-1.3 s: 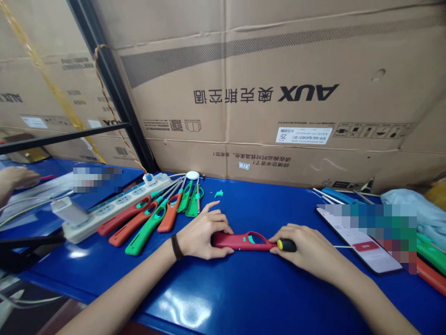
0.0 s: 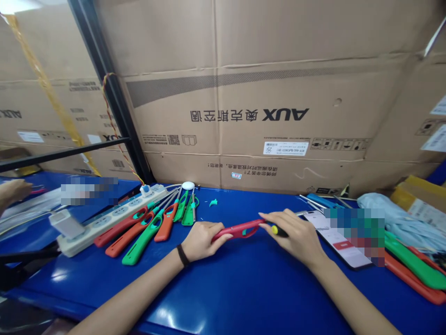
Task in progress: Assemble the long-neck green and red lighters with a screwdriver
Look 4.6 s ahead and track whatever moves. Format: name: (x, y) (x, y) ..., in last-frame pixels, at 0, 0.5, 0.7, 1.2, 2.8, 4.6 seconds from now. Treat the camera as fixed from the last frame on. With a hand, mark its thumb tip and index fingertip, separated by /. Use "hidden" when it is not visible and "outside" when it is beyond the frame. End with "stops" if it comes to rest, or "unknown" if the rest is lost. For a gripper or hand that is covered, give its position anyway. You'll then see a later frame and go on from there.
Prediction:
red long-neck lighter: (245, 229) (249, 219) (254, 221) (253, 229) hidden (169, 194)
black and yellow screwdriver: (282, 232) (301, 218) (302, 218) (299, 220) hidden (266, 259)
left hand: (231, 238)/(222, 239) (226, 230)/(223, 233) (229, 234)/(225, 236) (232, 233)/(226, 257) unknown
right hand: (264, 228)/(257, 220) (279, 207)/(277, 204) (278, 208)/(271, 206) (276, 215)/(268, 211) unknown

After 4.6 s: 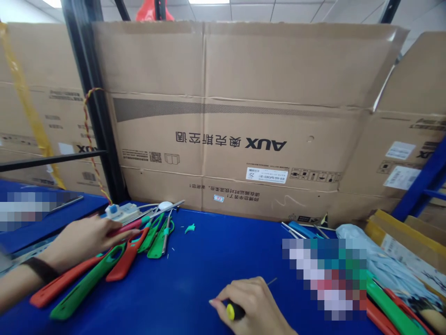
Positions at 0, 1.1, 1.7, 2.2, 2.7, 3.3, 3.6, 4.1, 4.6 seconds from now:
red long-neck lighter: (132, 225) (124, 223) (110, 240) (97, 257) (103, 255) stops
black and yellow screwdriver: (238, 310) (227, 321) (227, 320) (229, 321) (228, 319) (232, 319) (260, 284) (243, 296) (246, 283)
green lighter shell half: (149, 236) (149, 236) (149, 236) (149, 236) (148, 241) (193, 250) (210, 247) stops
green lighter shell half: (160, 242) (160, 242) (160, 242) (160, 242) (154, 246) (195, 260) (213, 257) (213, 259) (213, 264)
metal nozzle tube with wires: (167, 233) (167, 233) (167, 233) (167, 233) (180, 218) (225, 238) (233, 278) (228, 287) (238, 275)
small teal plastic trigger: (190, 228) (190, 228) (190, 228) (190, 228) (190, 228) (225, 235) (243, 243) stops
left hand: (137, 230)/(110, 245) (139, 222)/(124, 229) unknown
right hand: (215, 302)/(219, 311) (209, 316)/(216, 323) (210, 316)/(215, 322) (209, 316)/(216, 323) (210, 319)/(215, 324) (215, 308)/(222, 320) (239, 272)/(246, 292) (239, 296)/(221, 287) (244, 286)/(233, 281)

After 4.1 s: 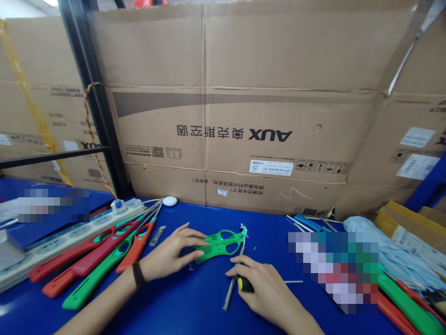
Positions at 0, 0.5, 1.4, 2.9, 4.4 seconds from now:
black and yellow screwdriver: (248, 285) (251, 273) (270, 263) (246, 286) (249, 275)
green lighter shell half: (217, 238) (215, 237) (215, 232) (215, 232) (218, 258)
green lighter shell half: (218, 249) (218, 254) (219, 249) (217, 251) (211, 276)
metal nozzle tube with wires: (233, 276) (243, 265) (258, 246) (242, 268) (255, 296)
clear lighter gas tank: (157, 236) (157, 236) (157, 236) (181, 236) (203, 247)
left hand: (203, 253)/(210, 246) (208, 264)/(217, 259) (206, 263)/(218, 252) (189, 233)/(184, 235) (207, 250)/(213, 247)
right hand: (244, 285)/(226, 276) (249, 276)/(238, 270) (269, 261)/(242, 246) (238, 281)/(223, 267) (237, 272)/(227, 272)

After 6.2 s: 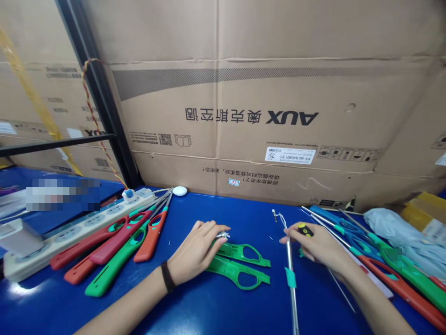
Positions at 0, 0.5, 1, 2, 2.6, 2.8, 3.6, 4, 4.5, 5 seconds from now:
black and yellow screwdriver: (307, 234) (283, 253) (272, 265) (270, 265) (271, 268) (271, 267) (273, 266) (273, 266) (273, 267) (271, 270)
metal nozzle tube with wires: (291, 277) (300, 289) (283, 282) (283, 291) (297, 309) (295, 308) stops
clear lighter gas tank: (220, 236) (221, 241) (225, 247) (225, 278) (224, 249) (228, 249) (232, 257) (233, 259) (233, 260) (235, 262)
left hand: (225, 240)/(230, 232) (227, 245)/(233, 235) (229, 254)/(234, 245) (238, 282)/(239, 276) (226, 261)/(235, 240) (228, 254)/(233, 250) (235, 263)/(237, 254) (235, 264)/(238, 255) (235, 264)/(239, 256) (237, 267)/(241, 259)
right hand: (284, 227)/(287, 237) (260, 250)/(261, 260) (249, 270)/(250, 270) (249, 262)/(250, 272) (245, 269)/(247, 267) (245, 266)/(245, 265) (250, 265)/(252, 266) (251, 264)/(253, 266) (251, 265)/(252, 267) (255, 266)/(254, 270)

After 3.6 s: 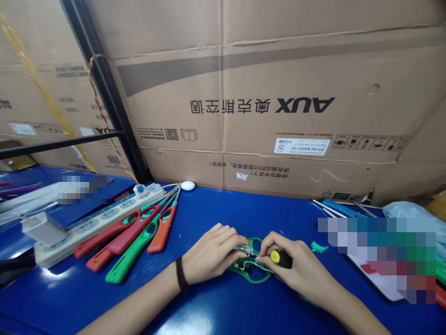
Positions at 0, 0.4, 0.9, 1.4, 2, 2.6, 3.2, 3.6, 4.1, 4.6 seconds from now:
metal nozzle tube with wires: (307, 298) (306, 299) (307, 299) (306, 299) (311, 302) (298, 290) (296, 290) (296, 288) (282, 269) (283, 268)
clear lighter gas tank: (242, 249) (242, 251) (243, 252) (245, 254) (244, 250) (244, 252) (245, 251) (245, 251) (234, 239) (235, 243)
left hand: (245, 255)/(247, 247) (246, 257)/(248, 248) (245, 256)/(249, 248) (248, 259)/(251, 252) (246, 255)/(249, 246) (247, 257)/(249, 247) (247, 257)/(250, 247) (246, 256)/(250, 247) (238, 243)/(243, 238) (243, 251)/(246, 238)
right hand: (260, 257)/(263, 259) (261, 257)/(264, 259) (261, 258)/(263, 259) (265, 259)/(265, 263) (261, 260)/(256, 247) (263, 256)/(258, 261) (264, 257)/(257, 260) (265, 258)/(255, 261) (260, 254)/(256, 246) (262, 251)/(260, 255)

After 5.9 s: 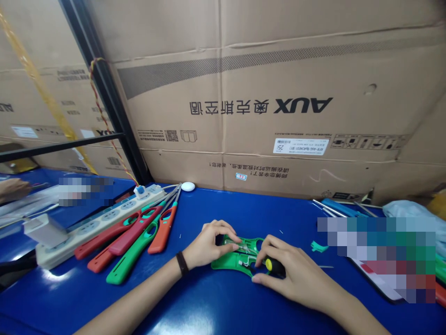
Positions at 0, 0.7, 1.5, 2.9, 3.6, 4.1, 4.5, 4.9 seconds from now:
black and yellow screwdriver: (277, 267) (280, 257) (277, 254) (275, 250) (270, 256) (289, 254) stops
green lighter shell half: (239, 264) (242, 270) (243, 276) stops
metal nozzle tube with wires: (289, 274) (298, 267) (297, 265) (300, 274) (301, 274) (297, 265) stops
left hand: (239, 248)/(240, 244) (248, 265)/(251, 244) (236, 247)/(246, 235) (235, 247)/(252, 242) (237, 246)/(253, 246) (231, 243)/(248, 240) (229, 243)/(249, 242) (238, 249)/(250, 242)
right hand: (258, 273)/(259, 267) (264, 252)/(263, 257) (261, 252)/(262, 254) (260, 247)/(255, 245) (266, 255)/(254, 252) (270, 261)/(274, 250) (278, 258)/(277, 259) (273, 255)/(271, 256)

